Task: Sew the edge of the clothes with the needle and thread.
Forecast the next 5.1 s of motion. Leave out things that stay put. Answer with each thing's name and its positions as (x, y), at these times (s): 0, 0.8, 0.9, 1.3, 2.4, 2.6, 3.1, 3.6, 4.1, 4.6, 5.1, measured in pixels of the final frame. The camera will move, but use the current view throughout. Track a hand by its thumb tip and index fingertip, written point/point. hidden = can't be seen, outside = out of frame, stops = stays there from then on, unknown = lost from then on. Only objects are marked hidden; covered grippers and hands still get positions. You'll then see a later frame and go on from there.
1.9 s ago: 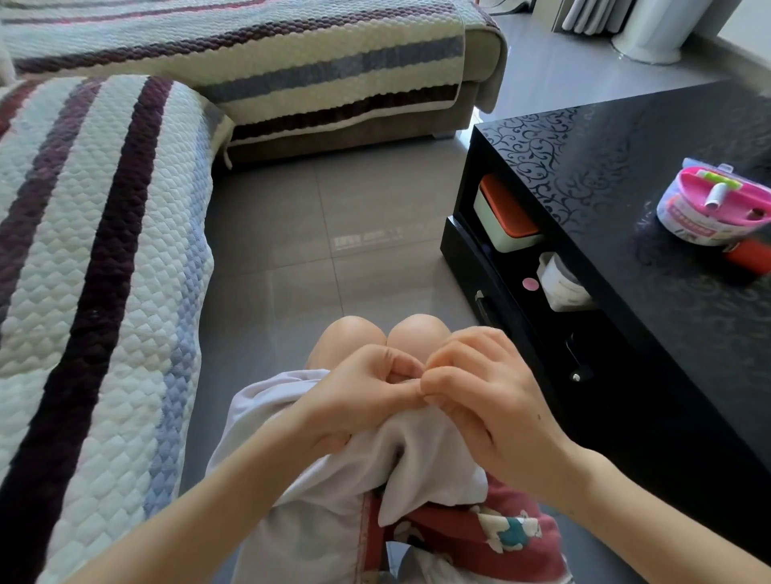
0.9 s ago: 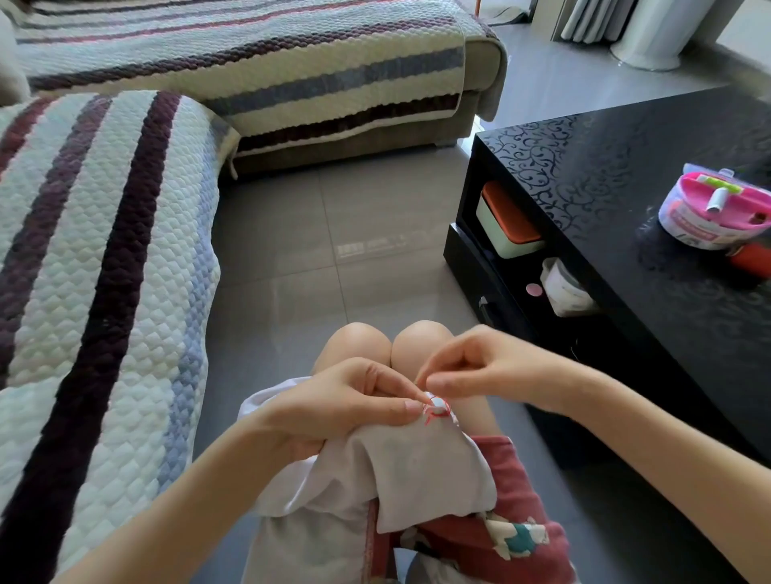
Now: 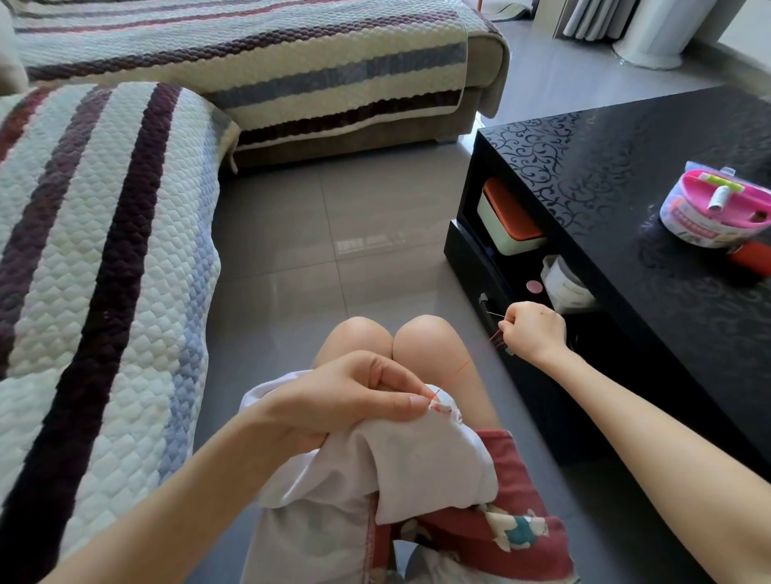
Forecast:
white garment with red patterned trim: (385, 482) (387, 482) (387, 482) (394, 474) (395, 467) (395, 466) (395, 466) (395, 465) (398, 463) (397, 465) (394, 470)
sewing needle with red thread: (498, 315) hidden hidden hidden (460, 391) (460, 391) (457, 391) (460, 388) (458, 387) (458, 379) (446, 376)
left hand: (433, 405)/(444, 413) (423, 388)/(437, 397) (434, 390)/(437, 399) (464, 395)/(451, 409) (442, 384)/(446, 392) (442, 384)/(449, 390) (451, 388)/(457, 394) (448, 383)/(455, 396) (457, 386)/(464, 398) (464, 377)/(463, 392) (453, 379)/(458, 391)
right hand: (502, 317)/(508, 328) (440, 401)/(449, 412) (459, 404)/(476, 420) (498, 395)/(519, 411) (477, 399)/(474, 413) (476, 398)/(473, 412) (468, 394)/(467, 414) (470, 393)/(457, 403) (464, 393)/(458, 401) (459, 386)/(459, 398) (449, 363)/(450, 373)

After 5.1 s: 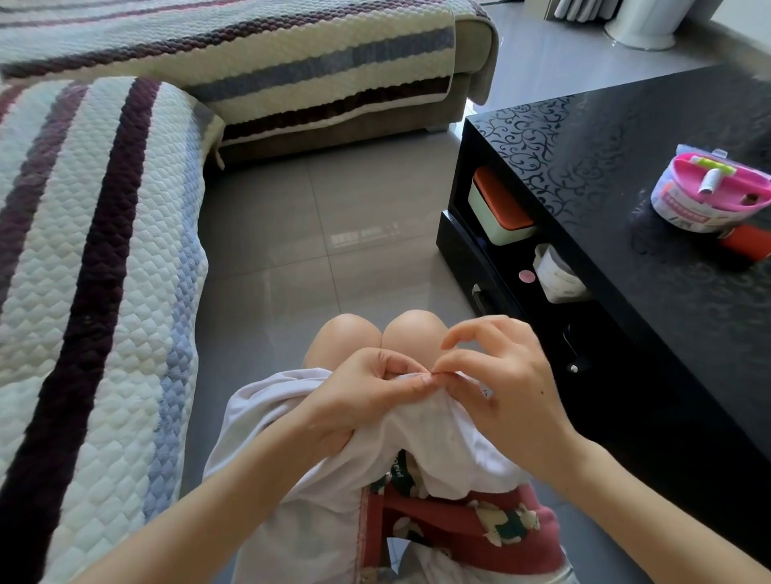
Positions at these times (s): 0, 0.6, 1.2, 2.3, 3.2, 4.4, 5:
sewing needle with red thread: (431, 374) (518, 259) (439, 361) (491, 310) hidden (458, 394) (454, 396)
left hand: (439, 376)/(443, 389) (430, 401)/(442, 411) (442, 399)/(447, 407) (423, 396)/(439, 407) (433, 383)/(441, 391) stops
right hand: (434, 361)/(435, 370) (524, 258)/(531, 260) (434, 382)/(434, 393) (504, 316)/(505, 317) (457, 399)/(434, 354) (476, 405)/(477, 422) (471, 403)/(473, 420)

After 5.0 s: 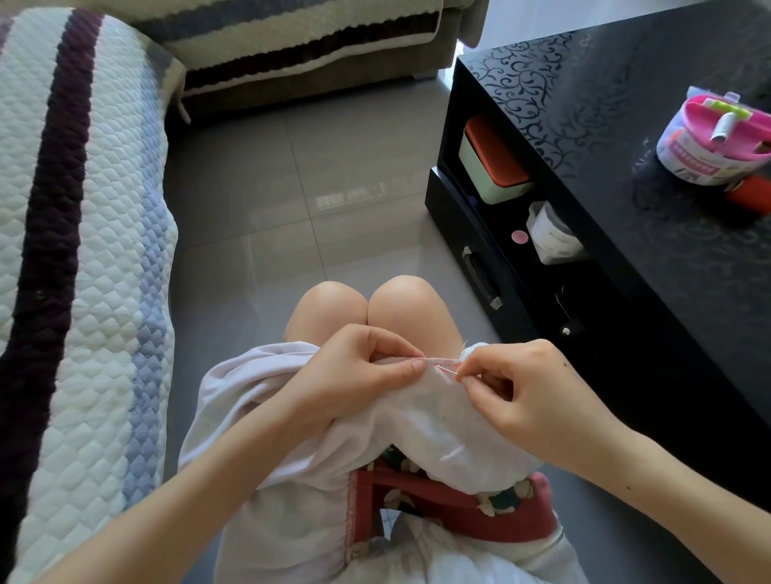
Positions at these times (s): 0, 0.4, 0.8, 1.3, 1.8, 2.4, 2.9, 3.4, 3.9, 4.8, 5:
white garment with red patterned trim: (367, 452) (366, 453) (368, 454) (367, 453) (369, 451) (367, 454) (368, 461) (370, 463) (369, 465) (371, 471) (374, 473)
sewing needle with red thread: (447, 370) (440, 373) (442, 370) (439, 363) (443, 350) (423, 353) (474, 237) (469, 244) (439, 330) (503, 276) (507, 276)
left hand: (424, 361)/(430, 370) (426, 367)/(432, 378) (422, 363)/(430, 379) (433, 364)/(438, 374) (441, 359)/(441, 371) (431, 358)/(433, 370) (426, 375)/(438, 384) (433, 385)/(447, 395) (437, 385)/(446, 388) (436, 400)/(445, 403) (433, 401)/(445, 405)
right hand: (465, 378)/(468, 395) (453, 375)/(449, 393) (453, 371)/(440, 378) (453, 375)/(441, 383) (444, 363)/(445, 379) (425, 339)/(424, 351) (478, 257)/(485, 263) (464, 251)/(461, 253) (430, 341)/(442, 353) (510, 277)/(515, 283) (515, 276)/(519, 284)

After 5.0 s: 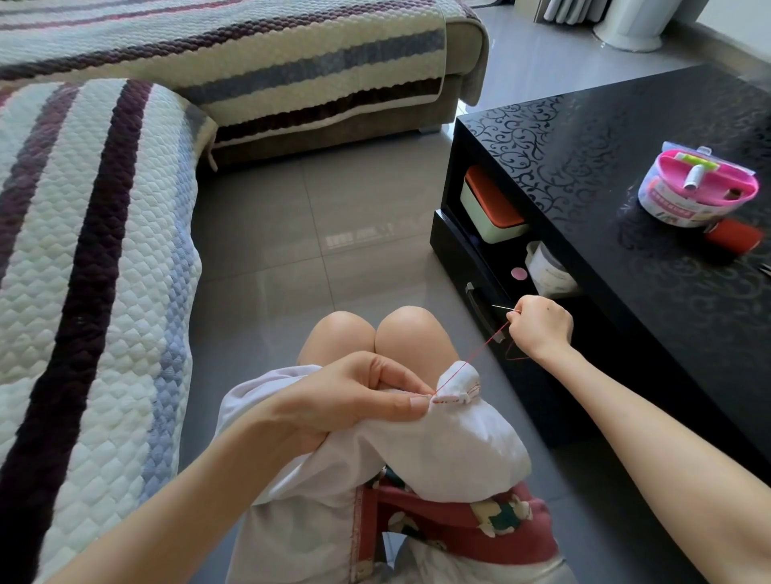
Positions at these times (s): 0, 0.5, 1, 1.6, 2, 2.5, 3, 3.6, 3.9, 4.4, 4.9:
sewing needle with red thread: (505, 308) hidden hidden (461, 378) (435, 392) (433, 390) (427, 393) (430, 385) (432, 385) (441, 380) (441, 385)
left hand: (432, 409)/(442, 412) (422, 386)/(435, 393) (427, 397)/(431, 410) (420, 380)/(421, 394) (416, 379)/(421, 398) (416, 381)/(424, 395) (425, 389)/(424, 400) (413, 394)/(409, 404) (410, 392)/(408, 400) (427, 378)/(429, 384) (428, 382)/(437, 393)
right hand: (512, 308)/(517, 315) (432, 383)/(423, 378) (470, 404)/(478, 414) (447, 377)/(452, 376) (446, 395)/(445, 410) (444, 392)/(444, 407) (433, 389)/(437, 408) (448, 390)/(440, 399) (450, 389)/(442, 398) (450, 381)/(443, 394) (451, 388)/(443, 395)

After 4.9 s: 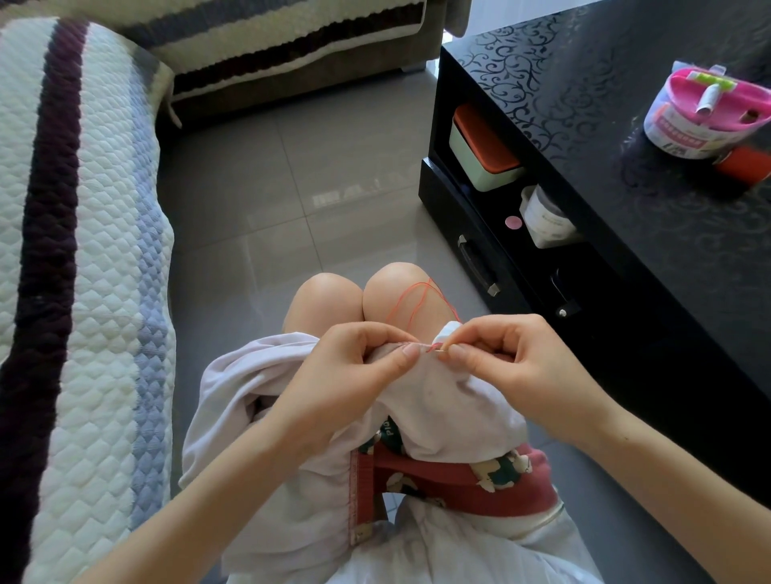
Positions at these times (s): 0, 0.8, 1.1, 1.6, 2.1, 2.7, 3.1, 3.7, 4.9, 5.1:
sewing needle with red thread: (434, 347) (428, 349) (426, 345) (415, 332) (408, 269) (561, 124) (417, 312) (460, 231) (491, 333) (482, 331)
left hand: (419, 344)/(430, 356) (427, 354)/(437, 367) (428, 348)/(439, 357) (437, 336)/(437, 345) (421, 333)/(427, 348) (406, 352)/(419, 358) (405, 349)/(421, 352) (405, 357)/(421, 362) (436, 356)/(438, 375) (425, 350)/(433, 369)
right hand: (444, 349)/(436, 357) (432, 352)/(428, 364) (438, 349)/(451, 363) (415, 321)/(416, 327) (429, 227)/(432, 242) (538, 128)/(543, 129) (410, 332)/(416, 342) (468, 235)/(472, 237) (475, 360)/(506, 376) (465, 340)/(468, 346)

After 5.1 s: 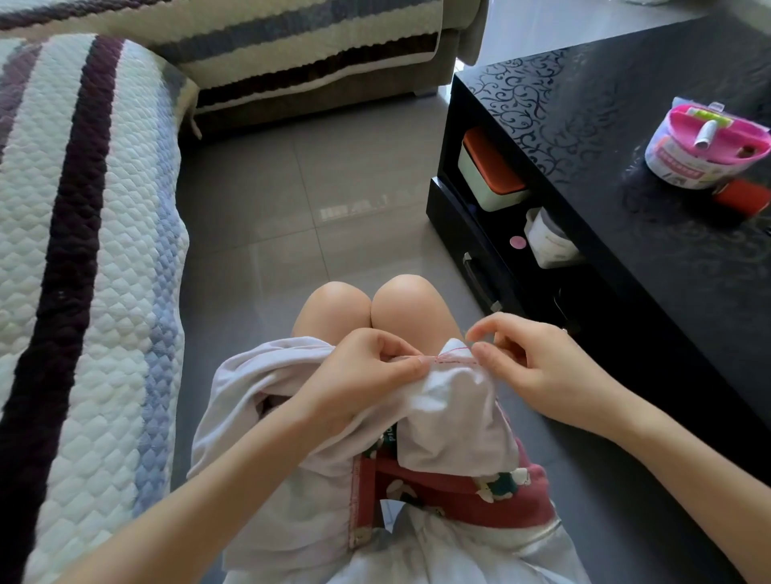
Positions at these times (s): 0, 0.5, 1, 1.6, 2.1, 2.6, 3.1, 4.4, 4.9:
sewing needle with red thread: (484, 341) (446, 361) (443, 360) (441, 360) (446, 359) (438, 353) (432, 340) (506, 181) (420, 337)
left hand: (429, 357)/(436, 376) (425, 351)/(431, 367) (423, 350)/(432, 365) (432, 354)/(436, 367) (429, 353)/(433, 369) (443, 360)/(443, 371) (446, 347)/(444, 365) (428, 369)/(435, 377) (419, 358)/(432, 367)
right hand: (468, 349)/(470, 355) (470, 369)/(468, 382) (465, 367)/(466, 380) (455, 367)/(449, 377) (459, 360)/(450, 369) (442, 363)/(439, 364) (439, 355)/(439, 364) (515, 179)/(518, 178) (416, 348)/(417, 357)

